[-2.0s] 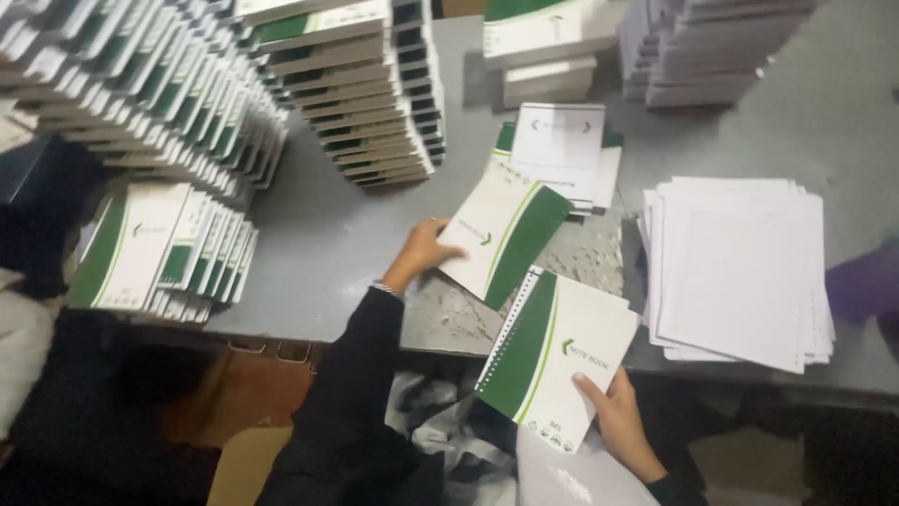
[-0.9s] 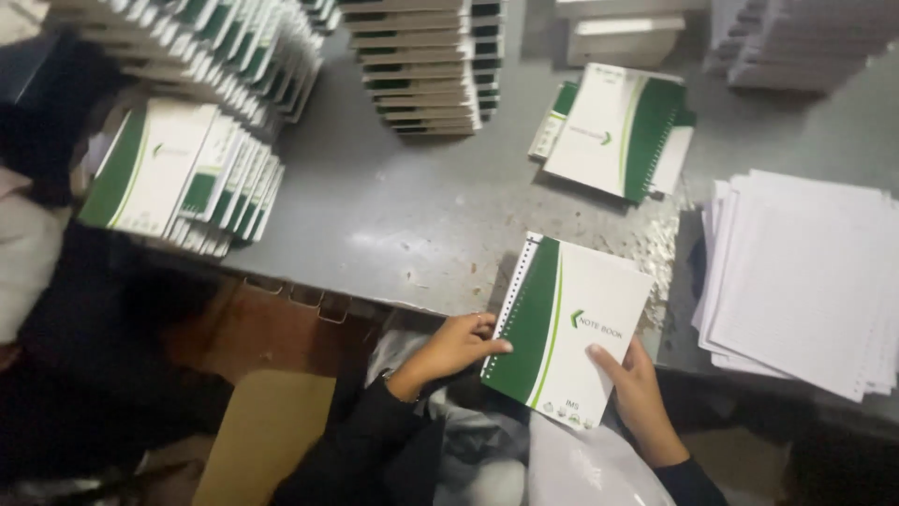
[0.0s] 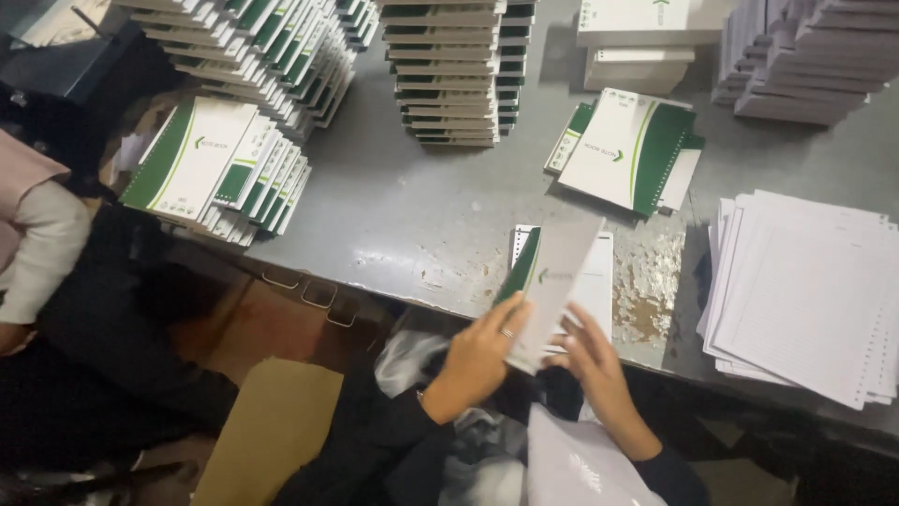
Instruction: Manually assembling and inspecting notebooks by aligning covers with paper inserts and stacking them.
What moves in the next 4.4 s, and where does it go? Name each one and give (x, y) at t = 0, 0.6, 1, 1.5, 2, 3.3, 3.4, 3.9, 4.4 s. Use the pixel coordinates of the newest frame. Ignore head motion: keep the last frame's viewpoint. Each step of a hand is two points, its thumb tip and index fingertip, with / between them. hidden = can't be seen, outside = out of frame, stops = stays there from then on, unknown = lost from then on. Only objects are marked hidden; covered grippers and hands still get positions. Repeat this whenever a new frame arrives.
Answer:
green and white notebook cover: (545, 288) (427, 265) stops
block of punched lined pages: (579, 292) (561, 289) (558, 288) (532, 297) (553, 305) (533, 317) (531, 316) (539, 319) (570, 309)
left hand: (511, 341)/(529, 307) (403, 296)/(413, 315) (501, 323)/(499, 330) (493, 338)/(474, 332) (516, 343)/(510, 337) (514, 290)/(504, 294) (499, 269)/(499, 281) (524, 307)/(500, 285) (511, 308)/(507, 294)
right hand: (563, 338)/(567, 301) (583, 323)/(604, 294) (594, 324)/(624, 291) (573, 325)/(609, 288) (586, 321)/(586, 304) (583, 321)/(590, 303) (577, 329)/(584, 309) (579, 334)/(594, 315) (598, 331)/(601, 317)

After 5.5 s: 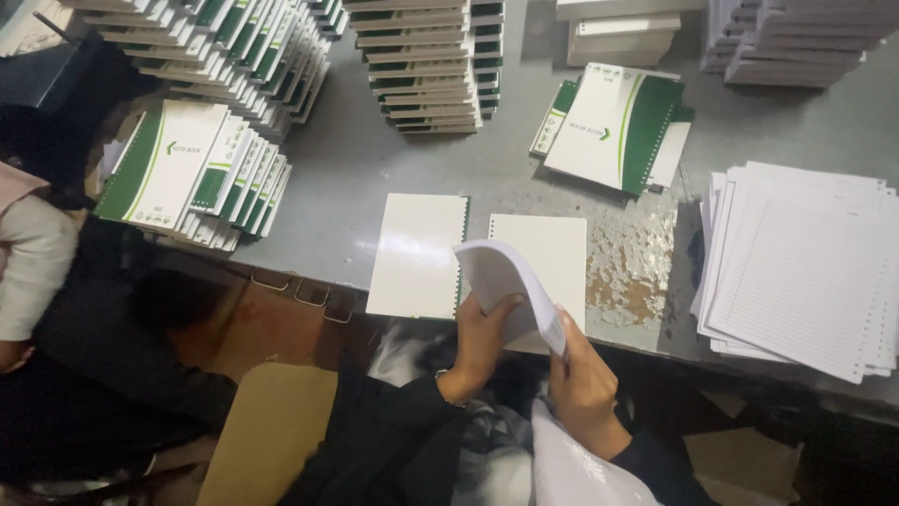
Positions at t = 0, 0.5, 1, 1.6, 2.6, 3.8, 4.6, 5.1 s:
block of punched lined pages: (511, 285) (542, 306) (546, 301) (548, 299) (549, 293) stops
left hand: (518, 296)/(513, 289) (513, 307)/(501, 292) (514, 305)/(501, 275) (555, 273)/(558, 280) (573, 288)/(574, 293) (576, 290)/(574, 289) (574, 288)/(576, 284) (569, 286)/(573, 281)
right hand: (557, 347)/(565, 320) (568, 330)/(591, 299) (577, 311)/(585, 301) (603, 300)/(591, 285) (570, 302)/(591, 269) stops

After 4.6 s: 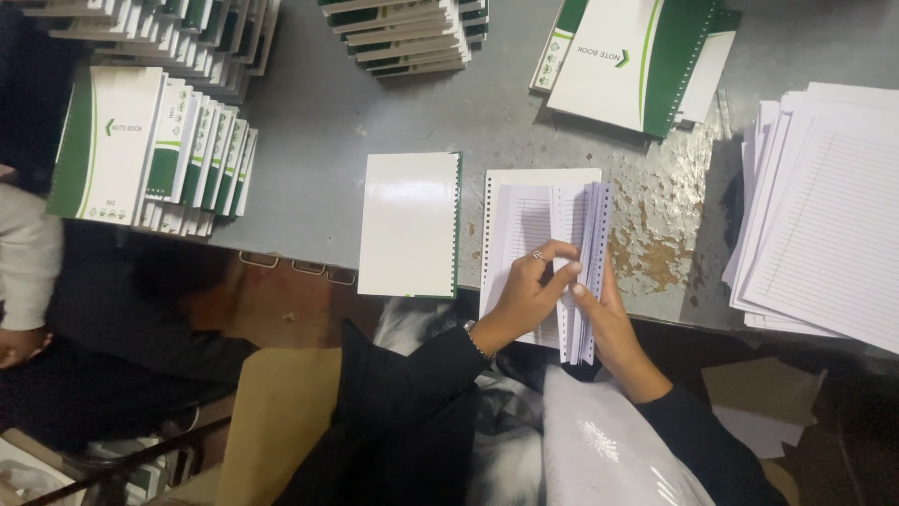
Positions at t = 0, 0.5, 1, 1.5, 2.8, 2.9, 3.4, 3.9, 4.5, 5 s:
left hand: (579, 264)/(581, 257) (573, 263)/(577, 255) (565, 262)/(562, 263) (566, 261)/(570, 237) (568, 259)/(578, 255) (581, 267)/(580, 258) (578, 264)/(578, 257) (557, 255)/(558, 255) (524, 270)/(537, 244) (483, 323)/(486, 333)
right hand: (571, 280)/(599, 233) (571, 282)/(599, 232) (569, 282)/(600, 231) (568, 283)/(600, 233) (568, 283)/(599, 231) (568, 284)/(600, 232) (568, 283)/(599, 233) (586, 273)/(624, 227) (626, 314)/(622, 272) unknown

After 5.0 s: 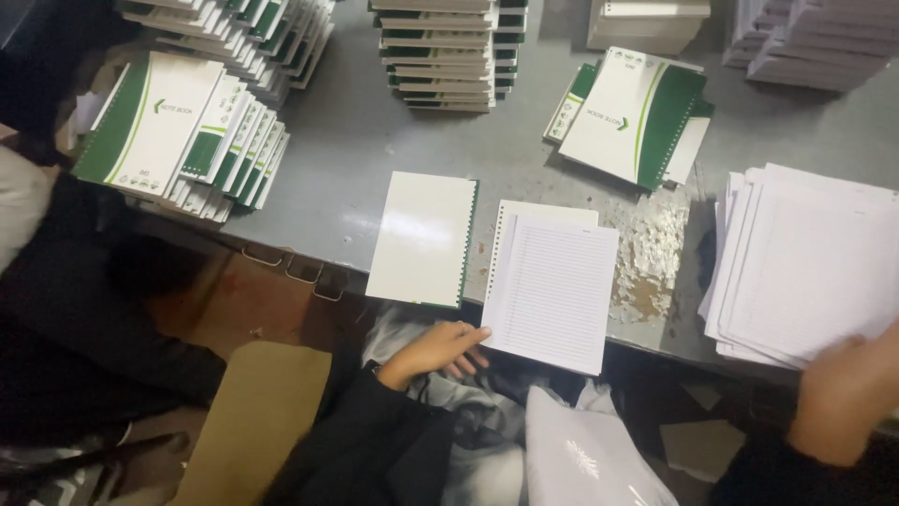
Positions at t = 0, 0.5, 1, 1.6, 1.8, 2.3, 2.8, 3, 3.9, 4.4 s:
block of punched lined pages: (552, 294) (555, 292) (566, 280) (700, 244) (683, 242) (612, 266) (548, 280) (553, 278) (564, 272) (563, 276)
white punched back cover: (541, 270) (541, 270) (541, 270) (548, 277) (519, 275) (479, 270) stops
left hand: (489, 333)/(486, 346) (504, 336)/(500, 359) (483, 312)/(486, 301) (549, 330)/(542, 272) (556, 328)/(533, 276) (506, 256)/(525, 252) (505, 268)/(498, 260) (507, 275)/(493, 254) (506, 263)/(496, 225) (490, 251)/(499, 238)

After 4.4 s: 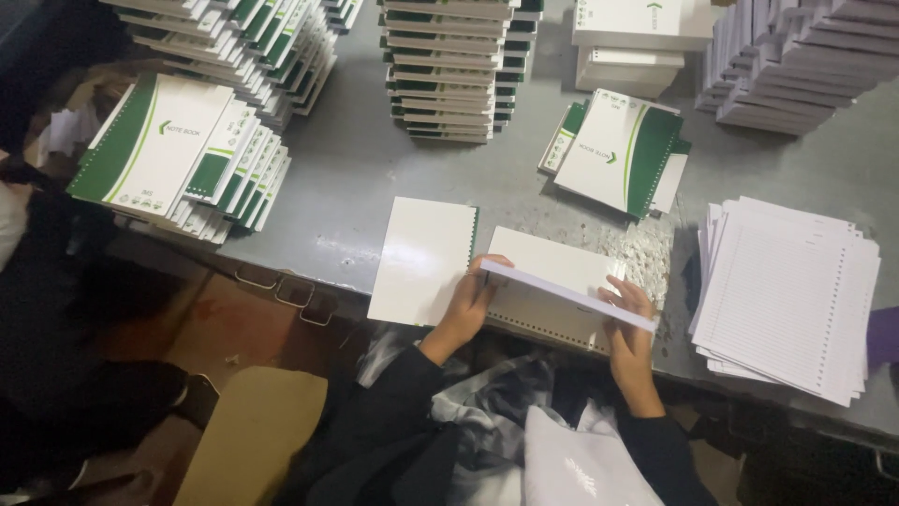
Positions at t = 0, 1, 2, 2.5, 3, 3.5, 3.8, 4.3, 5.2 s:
green and white notebook cover: (423, 261) (423, 261) (423, 261) (423, 261) (423, 261) (418, 264) (377, 244) (556, 267) (554, 287)
block of punched lined pages: (566, 299) (553, 288) (552, 287) (552, 286) (553, 288) (549, 290) (549, 290) (549, 290) hidden
left hand: (497, 275)/(505, 263) (500, 273)/(481, 267) (493, 271)/(487, 271) (491, 272)/(484, 293) (489, 273)/(487, 288) (436, 340)/(431, 272) (337, 297)/(344, 289) (503, 344)/(492, 313) (488, 283)/(484, 264)
right hand: (605, 322)/(622, 286) (606, 327)/(617, 317) (621, 341)/(622, 305) (618, 340)/(625, 303) (613, 339)/(625, 306) (612, 336)/(618, 305) (542, 361)/(526, 354) (602, 340)/(613, 339) (611, 297)/(633, 276)

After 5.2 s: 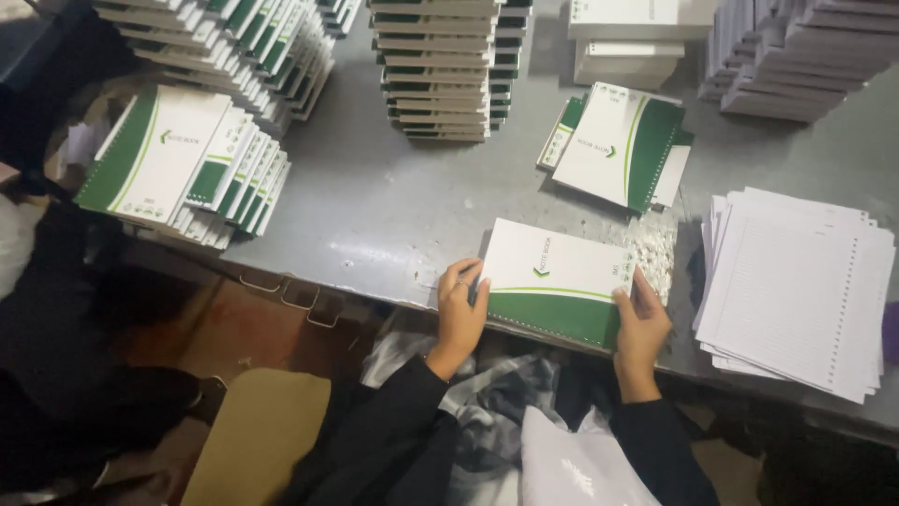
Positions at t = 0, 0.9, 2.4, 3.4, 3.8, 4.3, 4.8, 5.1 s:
green and white notebook cover: (556, 284) (551, 285) (547, 317) (416, 309) (194, 161) (180, 136) (171, 143) (169, 145)
left hand: (489, 282)/(483, 263) (477, 289)/(451, 255) (469, 331)/(462, 300) (347, 327)/(360, 309) (67, 245)/(128, 220) (167, 228)/(91, 213) (168, 223)/(121, 205) (167, 224)/(120, 206)
right hand: (615, 293)/(638, 271) (645, 305)/(671, 288) (607, 357)/(622, 332) (471, 340)/(470, 294) (255, 208)/(281, 156) (233, 169)/(251, 138) (220, 173)/(241, 144) (214, 173)/(246, 143)

